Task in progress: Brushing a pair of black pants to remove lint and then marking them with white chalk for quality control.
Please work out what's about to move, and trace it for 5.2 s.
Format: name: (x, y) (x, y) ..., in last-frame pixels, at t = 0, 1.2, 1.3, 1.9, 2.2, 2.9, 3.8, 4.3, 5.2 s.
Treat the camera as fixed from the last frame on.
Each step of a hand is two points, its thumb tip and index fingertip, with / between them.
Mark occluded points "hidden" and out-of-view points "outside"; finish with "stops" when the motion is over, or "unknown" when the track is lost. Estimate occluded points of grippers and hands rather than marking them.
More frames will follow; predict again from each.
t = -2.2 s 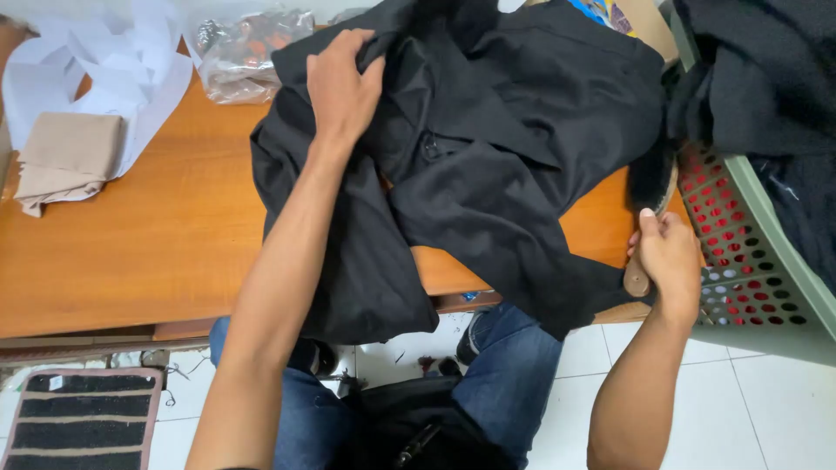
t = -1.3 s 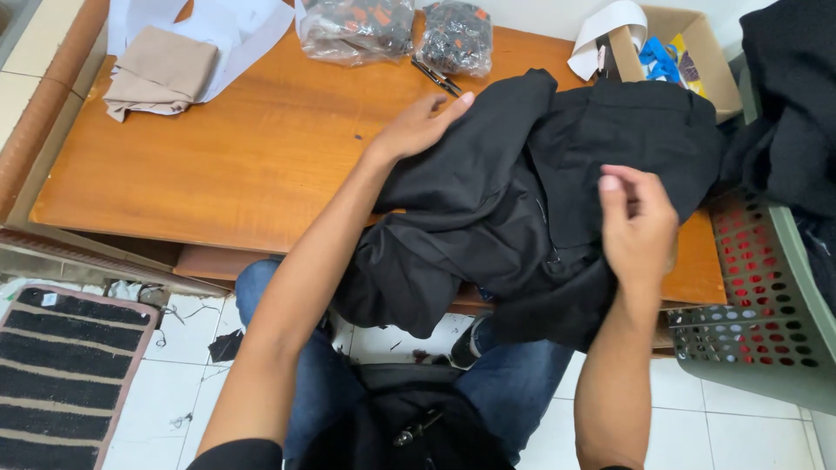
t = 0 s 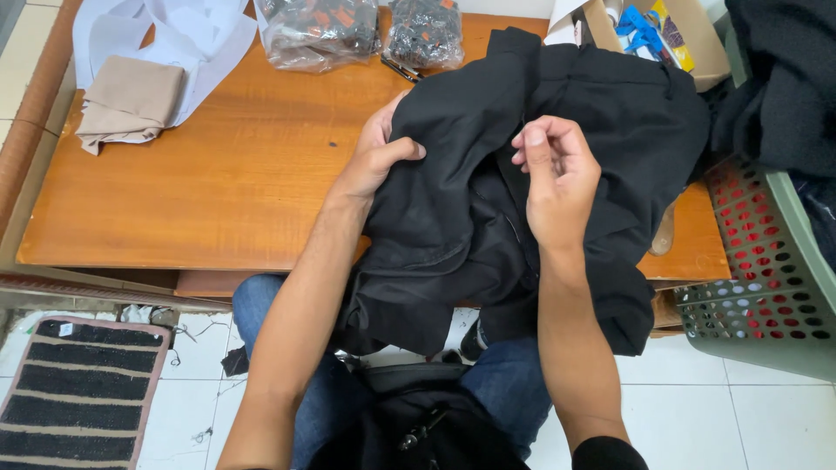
black pants: (509, 196) (414, 198) (418, 199) (423, 198) (414, 203) (422, 198) (435, 206) (420, 224) (397, 234)
left hand: (423, 149)/(434, 109) (257, 38)/(241, 30) (241, 45)/(221, 34) (270, 120)/(248, 100) (264, 50)/(230, 6) (391, 305)/(447, 227) (336, 67)/(335, 83) (205, 157)/(245, 218) (310, 290)/(309, 272)
right hand: (536, 129)/(525, 132) (679, 199)/(673, 212) (690, 199)/(691, 203) (536, 202)/(530, 200) (439, 215)/(438, 153) (560, 177)/(546, 169) (578, 354)/(605, 365) (532, 265)/(515, 265) (397, 229)/(368, 201)

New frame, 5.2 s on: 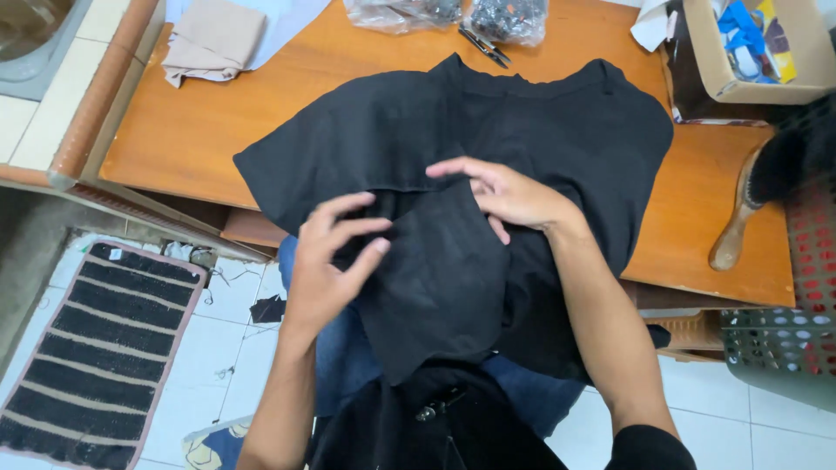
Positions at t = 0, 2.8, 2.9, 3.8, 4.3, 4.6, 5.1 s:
black pants: (464, 202) (536, 155) (529, 154) (565, 156) (554, 144) (549, 141) (541, 135)
left hand: (375, 242)/(377, 224) (404, 231)/(392, 172) (406, 225)/(401, 183) (407, 238)/(434, 182) (346, 110)/(323, 169) (345, 163)/(306, 120) (325, 124)/(331, 118)
right hand: (461, 199)/(436, 167) (608, 25)/outside (598, 64)/(612, 40) (462, 319)/(478, 308) (583, 108)/(594, 122) (532, 72)/(536, 63) (633, 97)/(629, 101)

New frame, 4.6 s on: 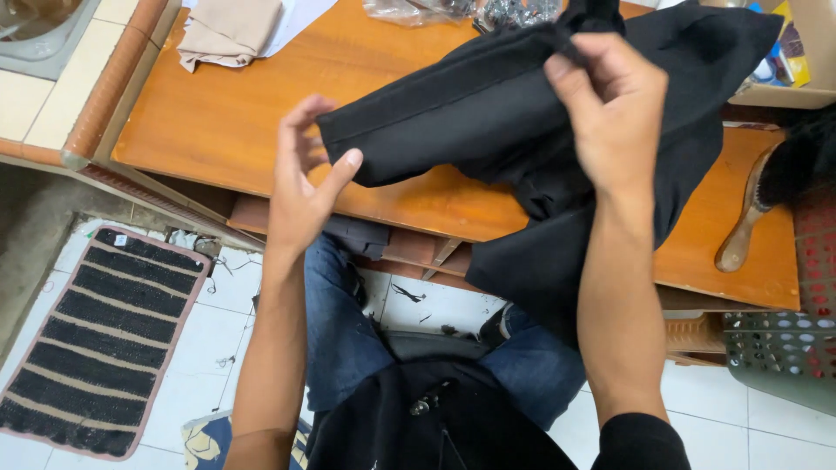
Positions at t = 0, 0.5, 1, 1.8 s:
black pants: (562, 137) (552, 133) (576, 134) (595, 109)
left hand: (357, 154)/(319, 110) (336, 116)/(343, 110) (465, 129)/(451, 90) (583, 118)/(577, 35)
right hand: (547, 68)/(551, 59) (645, 97)/(641, 101) (576, 125)/(564, 112) (647, 78)/(607, 45)

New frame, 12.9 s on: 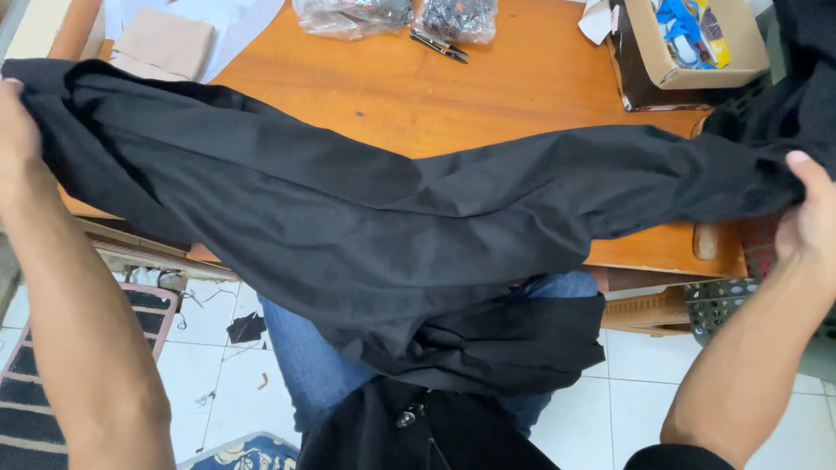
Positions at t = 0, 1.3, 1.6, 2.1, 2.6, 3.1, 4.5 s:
black pants: (405, 255) (438, 244) (441, 244) (445, 246) (456, 247) (449, 239) (444, 246)
left hand: (17, 73)/(56, 104) (449, 169)/(445, 170) (449, 169)/(445, 169) (480, 168)/(481, 155) (518, 183)/(520, 134) (460, 132)/(439, 144) (445, 162)/(441, 163)
right hand: (793, 157)/(815, 133) (556, 171)/(553, 164) (580, 168)/(575, 166) (617, 273)/(625, 244) (638, 174)/(636, 167) (672, 173)/(680, 159) (810, 209)/(794, 195)

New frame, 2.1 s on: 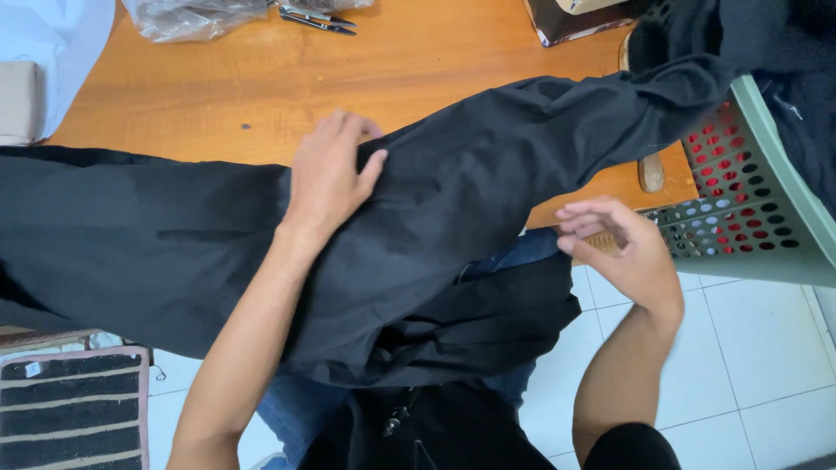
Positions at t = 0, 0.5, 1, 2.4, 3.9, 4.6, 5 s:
black pants: (372, 255) (385, 252) (366, 254) (362, 264) (335, 256) (320, 246) (278, 280)
left hand: (387, 160)/(383, 145) (437, 164)/(425, 109) (318, 148)/(304, 163) (339, 168)/(333, 172) (307, 193)/(294, 159) (242, 167)/(236, 162) (224, 183)/(241, 166)
right hand: (555, 241)/(558, 208) (556, 126)/(552, 119) (595, 112)/(601, 95) (739, 126)/(721, 113) (653, 118)/(644, 108) (648, 100)/(647, 91) (587, 139)/(594, 77)

